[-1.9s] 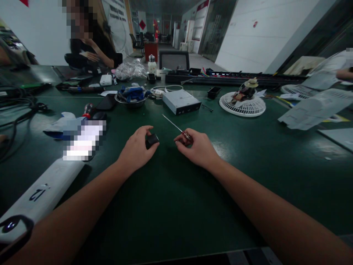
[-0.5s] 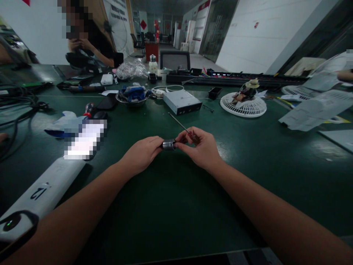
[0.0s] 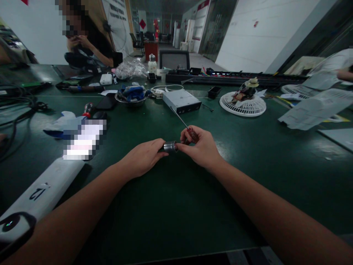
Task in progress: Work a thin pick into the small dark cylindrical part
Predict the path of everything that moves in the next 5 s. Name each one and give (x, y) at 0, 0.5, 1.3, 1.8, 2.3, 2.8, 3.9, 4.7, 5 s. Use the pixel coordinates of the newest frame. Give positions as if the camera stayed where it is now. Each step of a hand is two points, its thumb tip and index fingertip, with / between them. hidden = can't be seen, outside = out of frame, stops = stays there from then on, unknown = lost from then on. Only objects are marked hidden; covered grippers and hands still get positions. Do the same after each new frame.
small dark cylindrical part: (168, 147) (161, 140) (156, 138) (158, 139) (161, 142) (160, 141) (160, 142) (155, 137) (156, 135)
thin metal pick with red and black handle: (187, 127) (186, 129) (184, 136) (185, 135) (188, 137) (187, 140) (186, 139) (190, 126) (180, 134)
small round metal cap: (175, 146) (169, 139) (164, 137) (166, 138) (169, 142) (167, 140) (167, 141) (178, 141) (178, 140)
left hand: (165, 153)/(162, 153) (160, 145)/(158, 143) (157, 143)/(153, 143) (158, 144)/(154, 145) (163, 149)/(162, 142) (161, 146)/(161, 141) (162, 148)/(161, 142) (158, 142)/(154, 135) (158, 141)/(156, 133)
right hand: (175, 145)/(186, 142) (184, 132)/(186, 142) (188, 139)/(179, 136) (188, 138)/(181, 135) (190, 138)/(186, 140) (189, 140)/(185, 142) (188, 140)/(186, 143) (187, 132)/(190, 137) (180, 144)/(182, 144)

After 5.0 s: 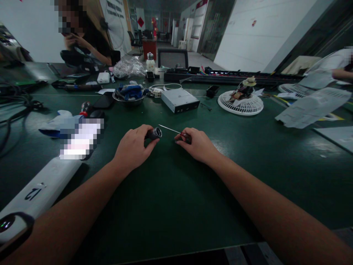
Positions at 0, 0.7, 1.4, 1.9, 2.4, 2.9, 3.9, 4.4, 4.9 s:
small dark cylindrical part: (154, 134) (162, 147) (163, 150) (157, 141) (154, 143) (154, 142) (152, 140) (162, 150) (166, 155)
thin metal pick with red and black handle: (178, 132) (179, 136) (176, 137) (181, 132) (181, 138) (181, 137) (173, 158) (175, 141) (175, 139)
small round metal cap: (176, 139) (168, 147) (169, 151) (164, 141) (161, 141) (161, 141) (167, 145) (170, 148) (171, 155)
left hand: (156, 140)/(154, 132) (162, 150)/(165, 143) (165, 154)/(169, 146) (159, 146)/(162, 137) (155, 146)/(160, 138) (157, 145)/(160, 138) (155, 143)/(156, 134) (166, 154)/(168, 145) (166, 156)/(175, 151)
right hand: (178, 142)/(181, 143) (173, 146)/(181, 146) (170, 149)/(181, 148) (183, 135)/(180, 139) (183, 140)/(177, 139) (183, 139)/(179, 140) (176, 168)/(176, 162) (173, 148)/(177, 147) (172, 156)/(180, 149)

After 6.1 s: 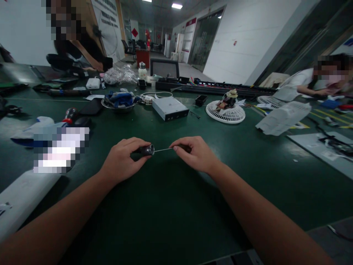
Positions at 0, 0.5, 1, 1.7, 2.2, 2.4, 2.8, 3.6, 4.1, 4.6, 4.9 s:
small dark cylindrical part: (145, 151) (144, 151) (145, 152) (144, 153) (144, 152) (145, 154) (145, 153) (142, 150) (152, 158) (153, 162) (147, 154)
thin metal pick with red and black handle: (172, 148) (172, 146) (173, 147) (173, 148) (173, 148) (173, 149) (172, 150) (169, 141) (166, 147) (163, 144) (167, 143)
small round metal cap: (153, 149) (152, 150) (154, 151) (152, 151) (153, 151) (154, 153) (154, 152) (163, 158) (160, 156) (160, 161) (156, 153)
left hand: (149, 155)/(152, 146) (147, 155)/(151, 146) (149, 156)/(152, 148) (148, 155)/(151, 148) (148, 155)/(152, 148) (148, 157)/(152, 148) (148, 156)/(153, 148) (146, 152)/(148, 144) (154, 163)/(158, 153) (156, 167)/(162, 159) (151, 158)/(155, 150)
right hand: (175, 148)/(170, 149) (175, 146)/(170, 147) (175, 147)/(171, 149) (175, 147)/(171, 150) (174, 146)/(170, 151) (175, 146)/(172, 152) (173, 148)/(170, 153) (164, 155)/(169, 153) (164, 159)/(168, 156) (162, 162)/(165, 157) (170, 146)/(170, 152)

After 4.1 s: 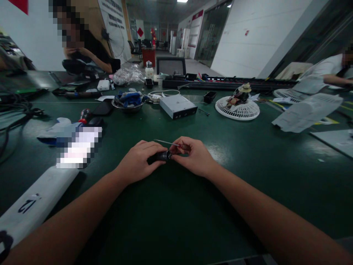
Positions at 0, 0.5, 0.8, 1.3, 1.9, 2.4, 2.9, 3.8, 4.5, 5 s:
small dark cylindrical part: (161, 156) (162, 160) (156, 152) (153, 148) (154, 150) (155, 151) (154, 151) (155, 151) (156, 151) (159, 154)
thin metal pick with red and black handle: (175, 145) (172, 143) (175, 141) (183, 142) (182, 143) (180, 147) (182, 149) (176, 135) (166, 144) (172, 144)
small round metal cap: (169, 155) (169, 160) (165, 151) (161, 147) (163, 149) (163, 150) (171, 149) (172, 148) (166, 151) (167, 153)
left hand: (163, 161)/(167, 151) (165, 165)/(171, 157) (160, 156)/(164, 148) (157, 152)/(159, 144) (158, 155)/(161, 146) (159, 154)/(162, 146) (157, 154)/(162, 147) (156, 154)/(163, 144) (158, 156)/(165, 147) (163, 160)/(167, 148)
right hand: (173, 157)/(177, 154) (171, 160)/(174, 155) (179, 144)/(178, 150) (187, 143)/(181, 142) (184, 145)/(178, 144) (182, 146)/(177, 148) (183, 148)/(181, 154) (175, 149)/(179, 146) (169, 154)/(175, 154) (168, 152)/(171, 151)

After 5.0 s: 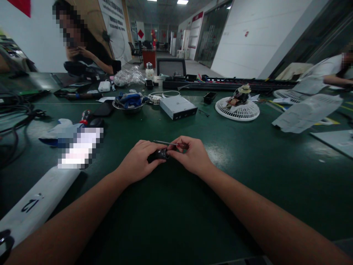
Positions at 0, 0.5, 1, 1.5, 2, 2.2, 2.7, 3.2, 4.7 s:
small dark cylindrical part: (159, 155) (160, 157) (162, 163) (161, 160) (149, 146) (153, 149) (153, 150) (151, 148) (160, 159)
thin metal pick with red and black handle: (172, 144) (175, 145) (173, 155) (174, 146) (179, 143) (178, 146) (180, 146) (179, 137) (177, 145)
small round metal cap: (167, 154) (169, 157) (170, 161) (169, 158) (157, 144) (161, 147) (164, 149) (175, 155) (170, 158)
left hand: (163, 161)/(167, 148) (164, 163)/(170, 153) (165, 167)/(173, 159) (165, 165)/(172, 154) (155, 150)/(155, 139) (158, 154)/(160, 144) (159, 155)/(162, 144) (156, 152)/(158, 142) (166, 165)/(170, 153)
right hand: (168, 153)/(171, 151) (168, 157)/(179, 155) (171, 159)/(175, 158) (170, 158)/(180, 157) (182, 144)/(180, 146) (180, 147)/(176, 148) (180, 146)/(182, 152) (175, 155)/(178, 147) (170, 157)/(183, 156)

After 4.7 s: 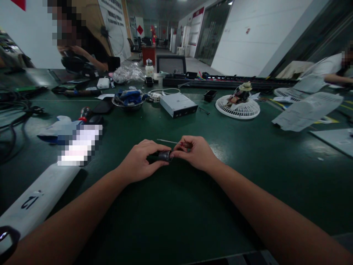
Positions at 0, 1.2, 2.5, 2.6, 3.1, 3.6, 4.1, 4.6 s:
small dark cylindrical part: (161, 156) (150, 145) (152, 146) (151, 146) (156, 151) (161, 157) (158, 151) (153, 147)
thin metal pick with red and black handle: (178, 143) (180, 142) (185, 131) (184, 135) (185, 132) (180, 135) (179, 136) (181, 143)
small round metal cap: (170, 155) (159, 144) (186, 155) (185, 154) (179, 148) (170, 156) (166, 150) (162, 146)
left hand: (166, 163)/(171, 150) (156, 150)/(157, 139) (156, 151)/(157, 141) (155, 150)/(157, 140) (160, 156)/(163, 146) (165, 162)/(171, 152) (163, 156)/(166, 145) (158, 151)/(159, 140)
right hand: (170, 155)/(183, 154) (183, 143)/(180, 145) (178, 145)/(186, 144) (177, 154)/(185, 146) (180, 151)/(184, 147) (171, 156)/(175, 148) (180, 139)/(181, 149) (184, 138)/(182, 144)

